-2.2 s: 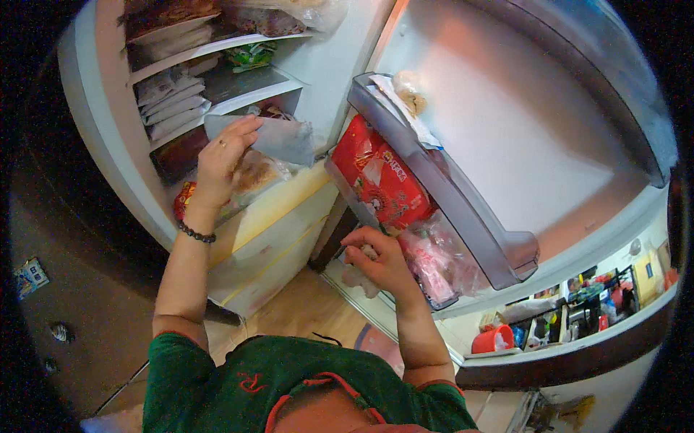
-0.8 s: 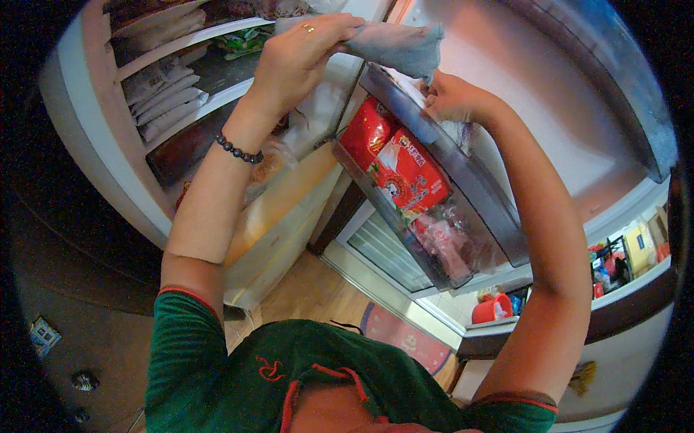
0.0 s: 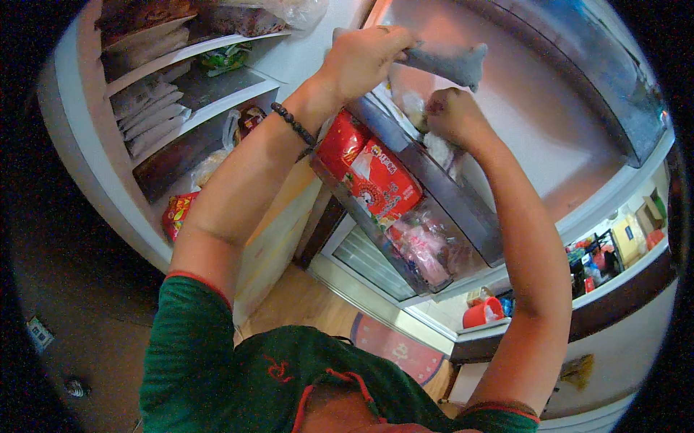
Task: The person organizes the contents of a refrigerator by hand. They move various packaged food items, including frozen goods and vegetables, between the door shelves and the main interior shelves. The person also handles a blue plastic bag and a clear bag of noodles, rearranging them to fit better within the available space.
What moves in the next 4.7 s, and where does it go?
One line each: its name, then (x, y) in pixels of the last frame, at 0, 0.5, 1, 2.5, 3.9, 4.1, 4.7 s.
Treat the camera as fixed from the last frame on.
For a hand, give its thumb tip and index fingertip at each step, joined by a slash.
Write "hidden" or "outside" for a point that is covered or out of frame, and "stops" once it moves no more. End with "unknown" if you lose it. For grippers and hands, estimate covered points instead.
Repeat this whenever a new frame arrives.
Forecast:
gray-blue plastic pouch: (421, 57) (412, 123) (389, 100) stops
white and pink knitted cloth: (442, 152) (520, 215) (448, 160) (451, 170) (452, 161) (463, 169) (489, 199)
small plastic-wrapped ginger piece: (412, 104) (485, 132) (418, 95) (426, 109) (438, 93) (449, 108) (469, 131)
white packet with blue and yellow print: (393, 109) (393, 109) (377, 115) (332, 41) (400, 102) (411, 109) (423, 120)
left hand: (397, 56)/(415, 41) (415, 108)/(425, 109) (360, 82)/(350, 76) (311, 22)/(301, 17) (393, 86)/(374, 80) (421, 80)/(388, 93) (407, 60)/(392, 73)
right hand: (428, 119)/(435, 107) (513, 144)/(516, 142) (419, 116)/(437, 101) (426, 133)/(440, 111) (428, 113)/(432, 77) (440, 126)/(444, 97) (463, 152)/(468, 123)

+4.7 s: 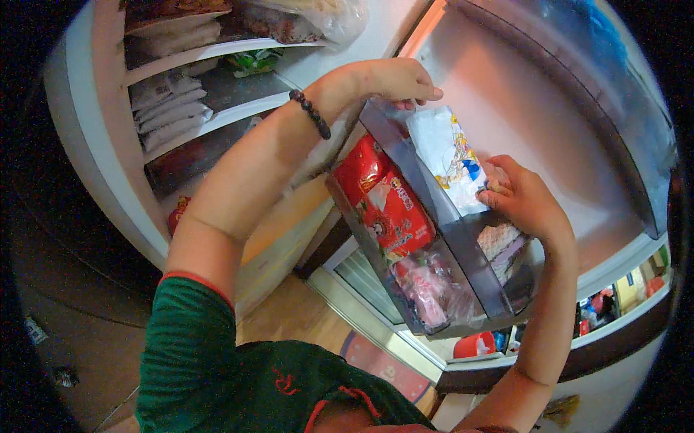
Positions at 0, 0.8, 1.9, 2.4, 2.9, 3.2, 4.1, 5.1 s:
white and pink knitted cloth: (501, 248) (512, 286) (482, 214) (470, 185) (466, 183) (451, 186) (355, 309) (318, 279)
small plastic-wrapped ginger piece: (493, 179) (498, 221) (477, 129) (442, 114) (438, 102) hidden hidden hidden
white packet with blue and yellow print: (448, 158) (448, 158) (422, 125) (432, 141) (428, 133) (419, 125) stops
clear bag of noodles: hidden hidden hidden (226, 174) (226, 174) (226, 174) (257, 175) (260, 179)
left hand: (440, 92)/(422, 103) (420, 104)/(417, 103) (412, 117)/(429, 94) (419, 133)/(426, 121) (407, 127)/(422, 110) (314, 81)/(323, 68) (263, 156)/(252, 154) (269, 149)/(262, 142)
right hand: (483, 197)/(492, 167) (493, 242)/(500, 205) (472, 138)/(485, 111) (444, 118)/(454, 111) (448, 120)/(440, 103) (474, 141)/(462, 117) (354, 268)/(348, 255) (314, 224)/(313, 213)

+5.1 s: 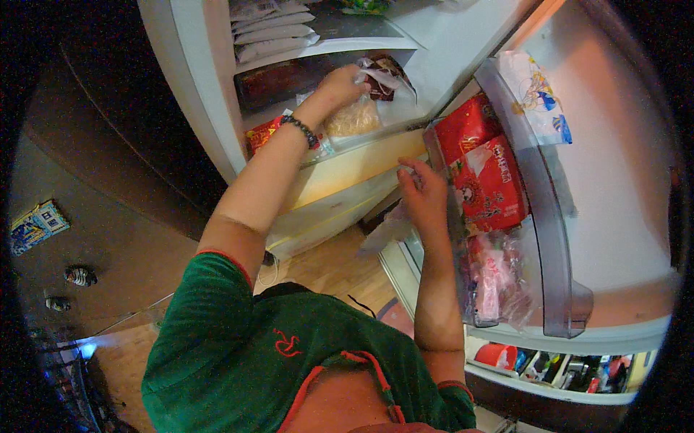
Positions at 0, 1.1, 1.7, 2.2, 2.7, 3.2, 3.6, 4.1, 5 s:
white and pink knitted cloth: (388, 231) (391, 189) (409, 217) (410, 212) (408, 226) (410, 236) (421, 256) (461, 272) (548, 321)
white packet with blue and yellow print: (534, 97) (534, 97) (534, 97) (534, 97) (534, 97) (534, 97) (534, 97) (537, 104) (543, 117)
clear bag of noodles: (352, 115) (385, 126) (376, 207) (364, 207) (380, 216) (376, 218) (382, 213) (606, 176) (568, 165)
left hand: (367, 87)/(360, 79) (387, 67)/(386, 64) (412, 177)/(410, 171) (393, 157)/(395, 164) (393, 188)/(403, 186) (381, 185)/(396, 179) (385, 210)/(403, 172) (604, 126)/(616, 121) (563, 139)/(558, 125)
right hand: (401, 173)/(402, 161) (431, 108)/(429, 109) (430, 151)/(427, 150) (417, 182)/(424, 189) (407, 172)/(402, 157) (412, 187)/(408, 183) (434, 182)/(432, 173) (491, 229)/(496, 217) (582, 200)/(591, 198)

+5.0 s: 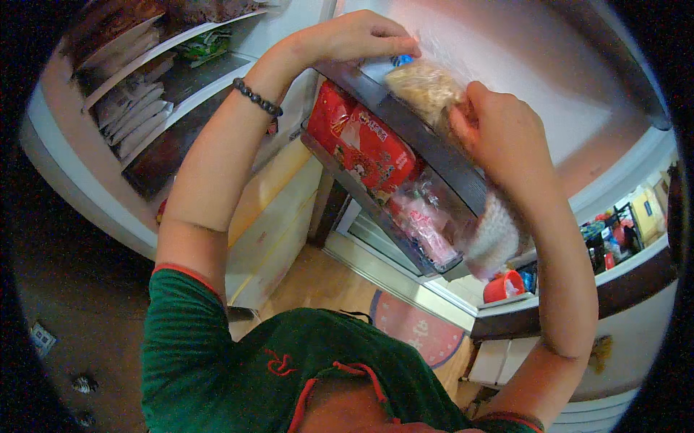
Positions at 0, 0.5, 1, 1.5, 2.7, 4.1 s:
white and pink knitted cloth: (496, 235) (462, 186) (478, 209) (410, 274) (518, 204) (430, 17)
white packet with blue and yellow print: (388, 63) (372, 58) (380, 54) (376, 44) (360, 50) (360, 50)
clear bag of noodles: (428, 89) (411, 74) (433, 100) (439, 108) (439, 96) (439, 96)
left hand: (412, 70)/(406, 61) (408, 65)/(409, 49) (428, 84)/(422, 58) (437, 78)/(432, 38) (374, 160)/(377, 116) (429, 157)/(431, 123)
right hand: (459, 109)/(471, 103) (409, 92)/(425, 82) (458, 127)/(456, 115) (409, 208)/(423, 169) (497, 181)/(521, 138) (439, 27)/(419, 9)

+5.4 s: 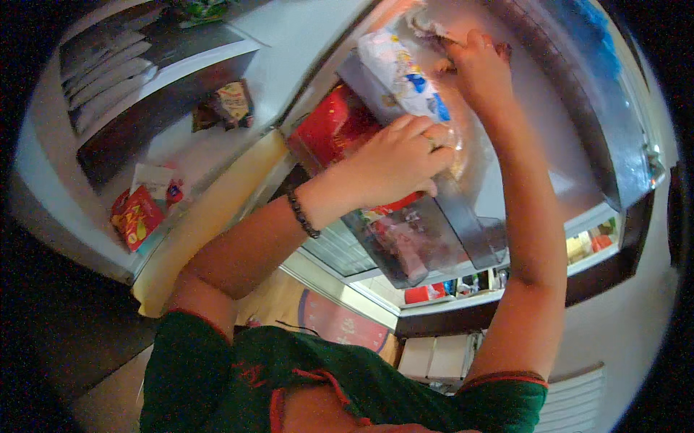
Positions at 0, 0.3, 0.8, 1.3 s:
white and pink knitted cloth: (436, 32) (532, 132) (552, 174) (511, 246)
right hand: (461, 61)/(464, 52) (531, 147)/(541, 145) (564, 182)/(569, 161) (515, 260)/(521, 248)

